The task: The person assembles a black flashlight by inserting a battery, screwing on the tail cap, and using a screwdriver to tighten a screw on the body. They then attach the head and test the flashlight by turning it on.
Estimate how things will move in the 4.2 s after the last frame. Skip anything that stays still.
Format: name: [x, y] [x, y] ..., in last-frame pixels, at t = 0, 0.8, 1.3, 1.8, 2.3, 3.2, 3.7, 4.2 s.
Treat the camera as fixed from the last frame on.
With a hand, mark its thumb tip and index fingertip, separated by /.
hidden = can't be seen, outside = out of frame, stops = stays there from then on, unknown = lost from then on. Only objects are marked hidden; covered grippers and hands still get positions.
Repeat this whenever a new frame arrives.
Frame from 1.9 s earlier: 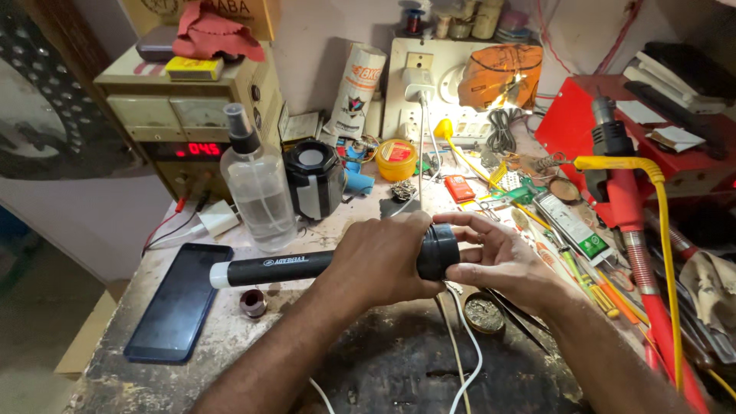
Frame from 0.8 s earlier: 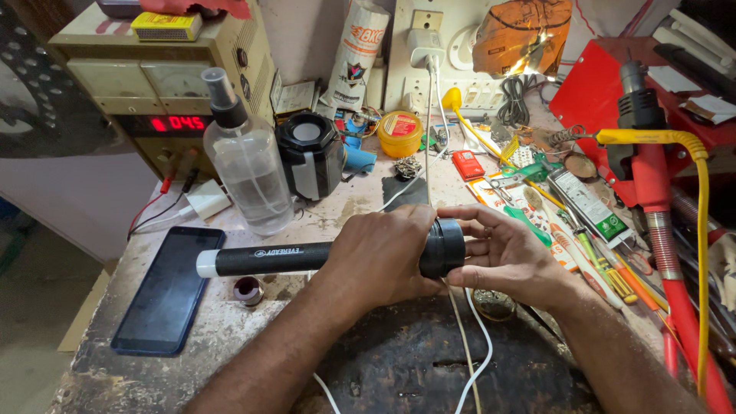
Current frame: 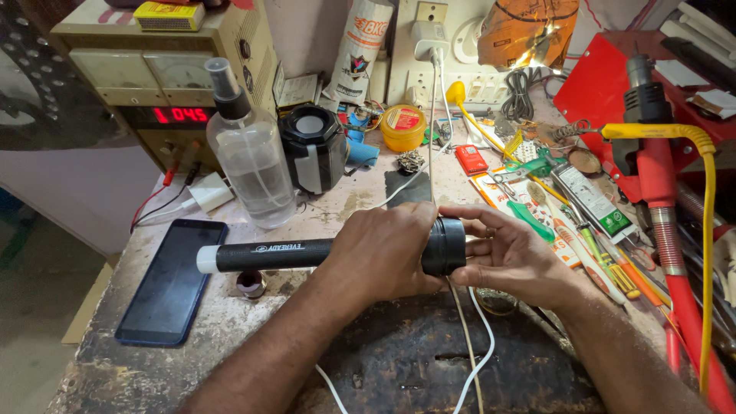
right hand: [460, 281]/[442, 212] [457, 286]/[443, 214] [459, 277]/[444, 208] [462, 284]/[453, 212] [458, 270]/[453, 204] [468, 274]/[475, 185] [463, 264]/[467, 188] [465, 266]/[468, 193]

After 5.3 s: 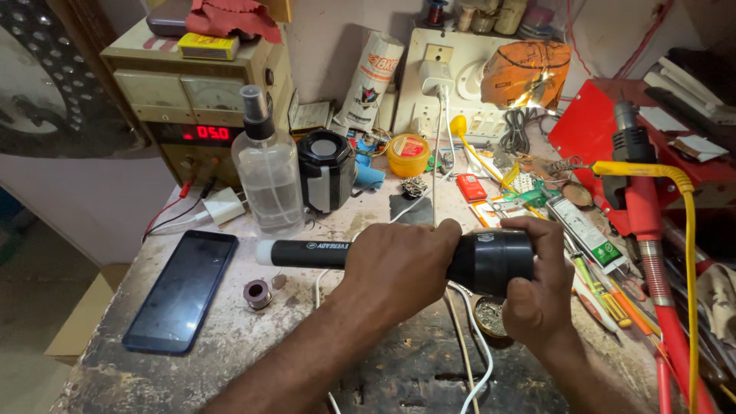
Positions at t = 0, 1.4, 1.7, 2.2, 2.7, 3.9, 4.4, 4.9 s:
black flashlight with white tail cap: [391, 258] [531, 253] [457, 226] [467, 259] [445, 270] [444, 240] [385, 211] [395, 230]
left hand: [441, 260]/[440, 251] [489, 333]/[482, 290] [478, 280]/[439, 229] [442, 213]/[413, 244] [413, 204]/[389, 209] [432, 213]/[427, 222] [376, 167]/[401, 189] [396, 193]/[416, 183]
right hand: [520, 284]/[518, 227] outside/[619, 115] [484, 189]/[459, 192] [476, 215]/[451, 228] [451, 222]/[413, 229] [511, 198]/[439, 192] [390, 265]/[394, 251] [438, 214]/[440, 202]

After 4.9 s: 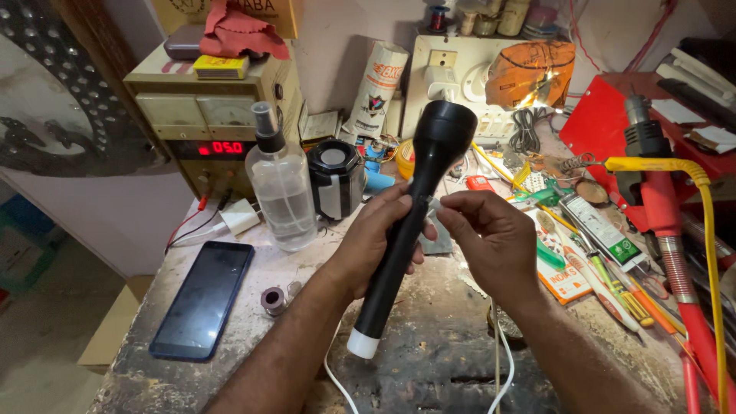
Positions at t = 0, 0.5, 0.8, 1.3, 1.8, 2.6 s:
black flashlight with white tail cap: [405, 232] [412, 228] [417, 230] [413, 220] [415, 219] [403, 255]
white charging cable: [511, 359] [525, 360] [531, 362] [494, 296] [495, 300] [520, 361]
left hand: [404, 197]/[424, 187] [423, 210]/[430, 181] [432, 211]/[433, 177] [405, 193]/[430, 196] [405, 194]/[427, 201] [418, 195]/[427, 213]
right hand: [447, 216]/[448, 204] [449, 219]/[451, 208] [449, 221]/[451, 210] [518, 187]/[480, 203] [459, 215]/[447, 218] [434, 240]/[437, 222]

